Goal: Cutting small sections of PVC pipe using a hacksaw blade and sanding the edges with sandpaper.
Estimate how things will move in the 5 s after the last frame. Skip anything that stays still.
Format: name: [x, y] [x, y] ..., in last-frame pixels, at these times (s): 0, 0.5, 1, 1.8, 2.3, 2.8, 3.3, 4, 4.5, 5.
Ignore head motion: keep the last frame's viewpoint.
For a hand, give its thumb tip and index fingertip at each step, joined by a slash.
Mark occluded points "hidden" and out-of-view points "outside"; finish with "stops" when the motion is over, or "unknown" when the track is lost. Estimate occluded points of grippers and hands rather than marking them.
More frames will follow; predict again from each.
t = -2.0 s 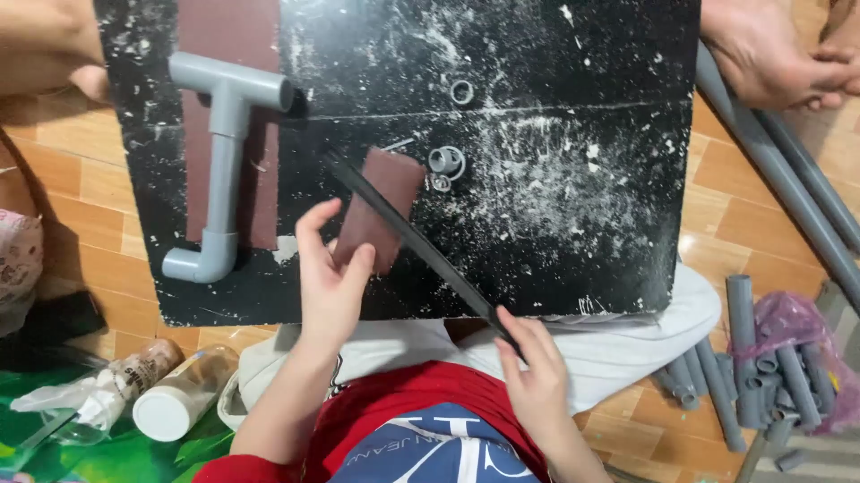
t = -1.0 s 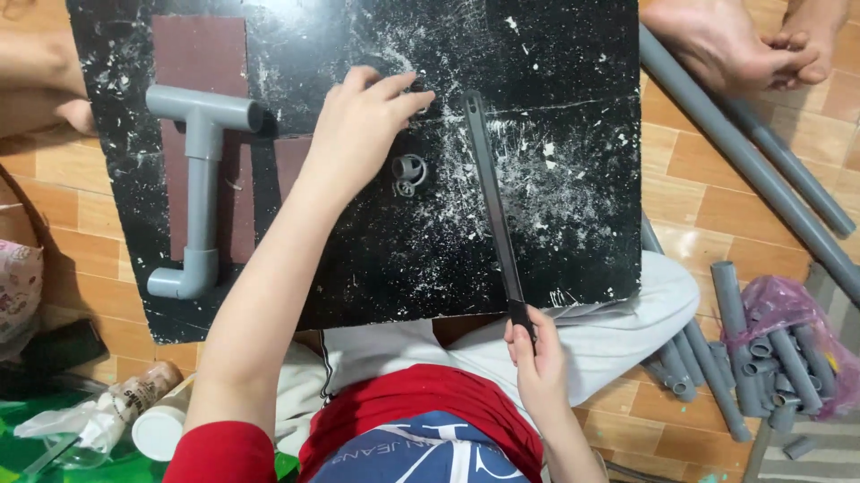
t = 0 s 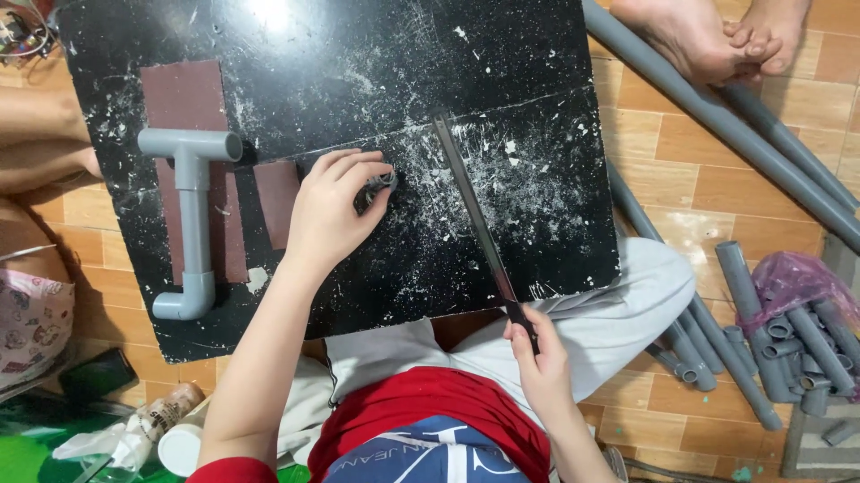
hacksaw blade with black taped handle: [484, 231] [465, 224] [457, 249] [401, 265] [432, 256] [443, 259] [401, 253] [410, 225] [389, 220] [471, 229]
small folded maroon sandpaper: [277, 201] [277, 201] [277, 201] [277, 201] [277, 201] [299, 225] [372, 252] [385, 258] [356, 243] [276, 218]
thin curled PVC shaving: [341, 175] [341, 175] [346, 169] [348, 182] [349, 191] stops
left hand: [380, 194]/[386, 170] [298, 241]/[280, 211] [334, 178]/[330, 165] [362, 247]/[358, 245] [352, 234]/[328, 202] [299, 251]/[290, 230] [372, 292]/[370, 256] [408, 293]/[410, 261] [378, 268]/[383, 249] [304, 246]/[294, 226]
right hand: [514, 334]/[517, 309] [503, 330]/[498, 308] [500, 338]/[499, 316] [465, 338]/[469, 309] [481, 338]/[488, 309] [486, 343]/[490, 315] [467, 339]/[467, 316] [463, 333]/[472, 307] [458, 309]/[459, 294] [501, 331]/[506, 305]

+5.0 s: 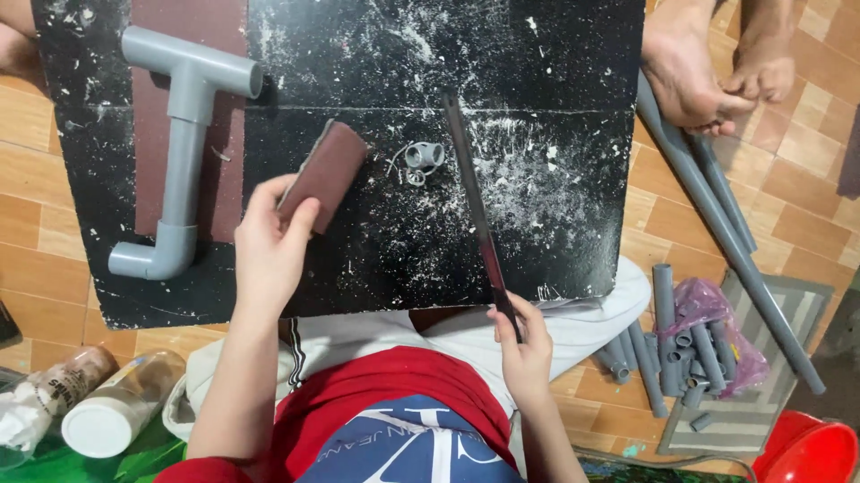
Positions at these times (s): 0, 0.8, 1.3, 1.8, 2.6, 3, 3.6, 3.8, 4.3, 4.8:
hacksaw blade with black taped handle: [480, 215] [511, 225] [504, 256] [498, 251] [506, 249] [501, 248] [496, 232] [473, 231] [462, 229] [460, 228]
small folded maroon sandpaper: [322, 177] hidden hidden hidden hidden hidden hidden hidden [290, 181] [290, 181]
left hand: [311, 208]/[299, 183] [363, 121]/[377, 109] [364, 105]/[377, 101] [364, 102]/[374, 97] [372, 106]/[380, 101] [371, 109]/[379, 104] [380, 111]/[383, 109] [413, 170]/[415, 126] [415, 175]/[416, 148] [416, 172]/[420, 151]
right hand: [497, 319]/[505, 294] [521, 318]/[534, 298] [510, 331]/[521, 310] [515, 351]/[525, 332] [530, 343]/[531, 326] [516, 341]/[519, 328] [508, 336]/[508, 323] [492, 328]/[492, 314] [484, 325]/[485, 309] [484, 321]/[486, 310]

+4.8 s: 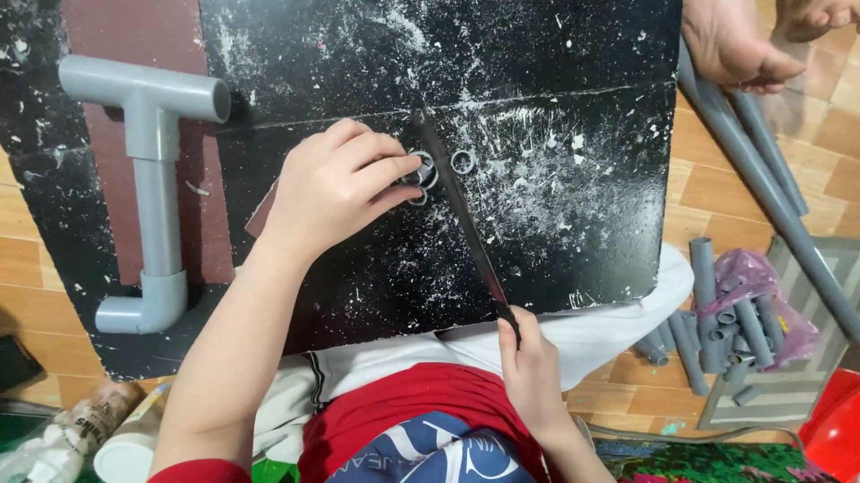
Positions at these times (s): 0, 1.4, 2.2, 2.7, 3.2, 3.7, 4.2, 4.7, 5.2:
hacksaw blade with black taped handle: [468, 225] [464, 214] [451, 227] [454, 226] [464, 228] [477, 227] [501, 212] [497, 205] outside
short gray PVC ring: [415, 172] [417, 174] [418, 173] [419, 171] [411, 168] [399, 167] [405, 172] [406, 179] [400, 159]
left hand: [411, 181]/[413, 159] [409, 178]/[410, 164] [407, 175]/[410, 160] [401, 173]/[409, 164] [393, 168]/[408, 157] [384, 171]/[398, 157] [388, 178]/[403, 158] [391, 178]/[402, 165] [383, 163]/[391, 151]
right hand: [502, 328]/[503, 314] [513, 325]/[513, 309] [500, 327]/[502, 310] [497, 326]/[500, 310] [499, 329]/[503, 313] [510, 329]/[516, 311] [526, 315]/[527, 295] [525, 303]/[539, 281] [461, 198]/[491, 166]

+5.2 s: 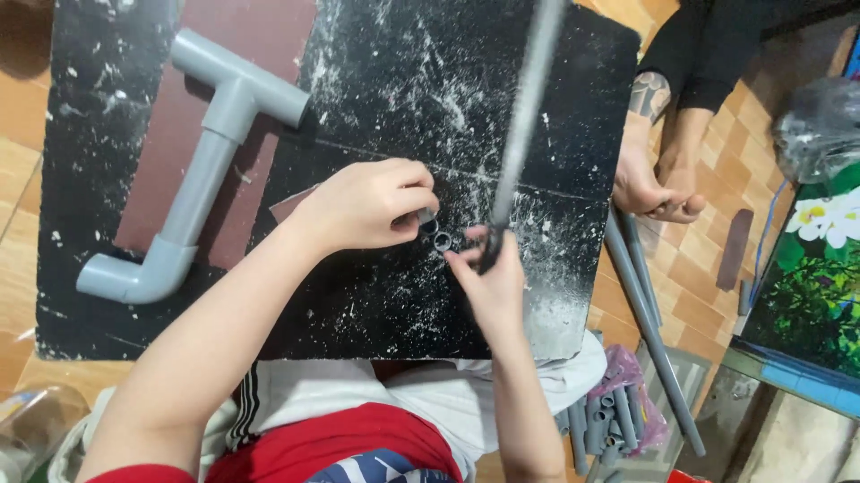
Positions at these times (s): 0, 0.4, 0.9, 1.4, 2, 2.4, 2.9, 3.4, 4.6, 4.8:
hacksaw blade with black taped handle: [521, 127] [467, 63] [493, 47] [427, 59] [385, 79] [389, 90] [367, 138] [444, 111] [478, 95] [434, 106]
short gray PVC ring: [426, 215] [425, 194] [422, 177] [433, 173] [436, 193] [436, 192] [426, 188] stops
thin gray PVC ring: hidden [445, 245] [445, 245] [445, 245] [445, 245] [445, 245] [442, 248] [449, 231] [440, 181] [440, 181]
left hand: [413, 214]/[425, 207] [416, 186]/[416, 182] [406, 168]/[420, 159] [415, 161]/[429, 158] [418, 180]/[426, 179] [417, 179]/[424, 186] [422, 233]/[407, 228] [417, 227]/[395, 232] [416, 244]/[399, 229] [412, 238]/[398, 234]
right hand: [446, 256]/[474, 238] [450, 173]/[470, 173] [488, 140]/[505, 128] [475, 151]/[478, 132] [436, 206]/[443, 200] [438, 209]/[443, 200] [449, 250]/[465, 233] [459, 238]/[471, 207] [451, 211]/[476, 184] [445, 228]/[458, 187]

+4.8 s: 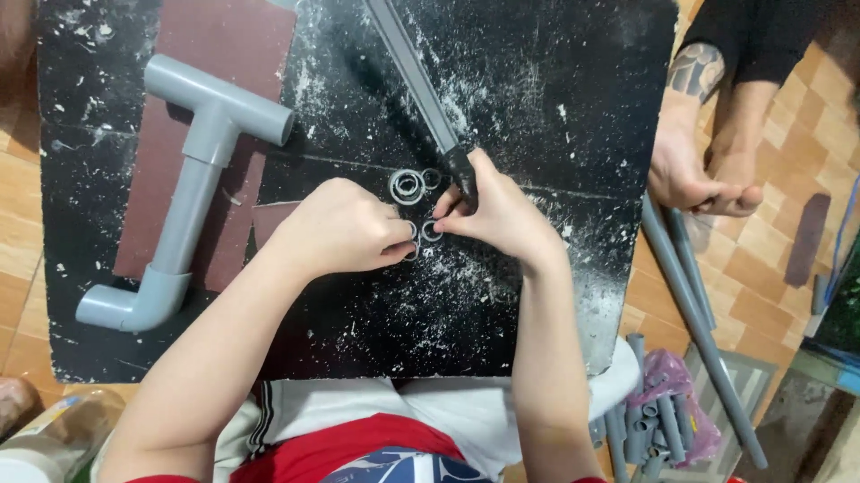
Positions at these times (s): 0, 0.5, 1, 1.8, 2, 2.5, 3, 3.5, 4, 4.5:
hacksaw blade with black taped handle: [421, 94] [530, 84] [504, 77] [445, 78] [454, 82] [497, 87] [481, 88] [476, 79] [465, 82] [460, 82]
small gray PVC ring: [431, 231] [428, 190] hidden hidden hidden hidden hidden hidden hidden hidden
thin gray PVC ring: [431, 178] [431, 181] [432, 183] [431, 183] [429, 183] [417, 183] [406, 183] [411, 184] [409, 182] [416, 184]
left hand: [406, 238]/[391, 236] [397, 236]/[390, 230] [392, 233]/[383, 234] [397, 187]/[401, 188] [396, 186]/[399, 188] [392, 195]/[396, 197] [384, 197]/[392, 196] [383, 186]/[388, 179] [381, 185]/[391, 179] [382, 193]/[391, 173]
right hand: [440, 228]/[454, 182] [435, 186]/[487, 162] [435, 175]/[472, 151] [439, 177]/[463, 157] [439, 173]/[465, 157] [425, 172]/[465, 159] [414, 176]/[455, 158] [419, 174]/[456, 149] [414, 175]/[447, 145] [410, 177]/[440, 145]

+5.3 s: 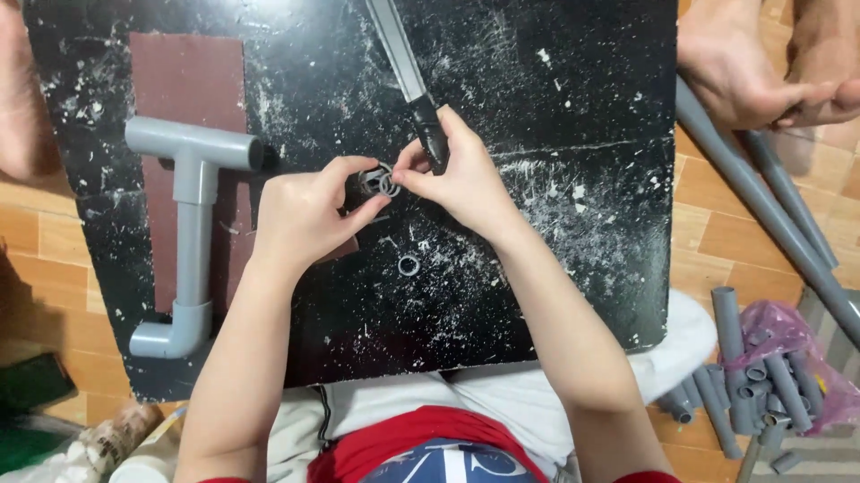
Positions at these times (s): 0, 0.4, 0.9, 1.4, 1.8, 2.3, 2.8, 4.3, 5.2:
hacksaw blade with black taped handle: [402, 60] [443, 45] [452, 28] [449, 26] [442, 37] [436, 41] [389, 54] [385, 57] [405, 52]
small gray PVC ring: [408, 266] [408, 266] [408, 256] [370, 178] [380, 177] [424, 191] [424, 191] [406, 166] [413, 170]
left hand: [371, 193]/[369, 164] [391, 232]/[388, 208] [393, 263]/[392, 246] [356, 186]/[356, 161] [356, 183]/[361, 164] [351, 176]/[356, 172] [354, 175]/[356, 150] [369, 192]/[372, 155] [368, 193]/[373, 162]
right hand: [395, 178]/[415, 141] [420, 141]/[445, 118] [427, 127]/[446, 114] [422, 124]/[441, 108] [419, 126]/[438, 108] [419, 127]/[436, 109] [396, 159]/[413, 133] [397, 161]/[413, 129] [393, 162]/[410, 121]

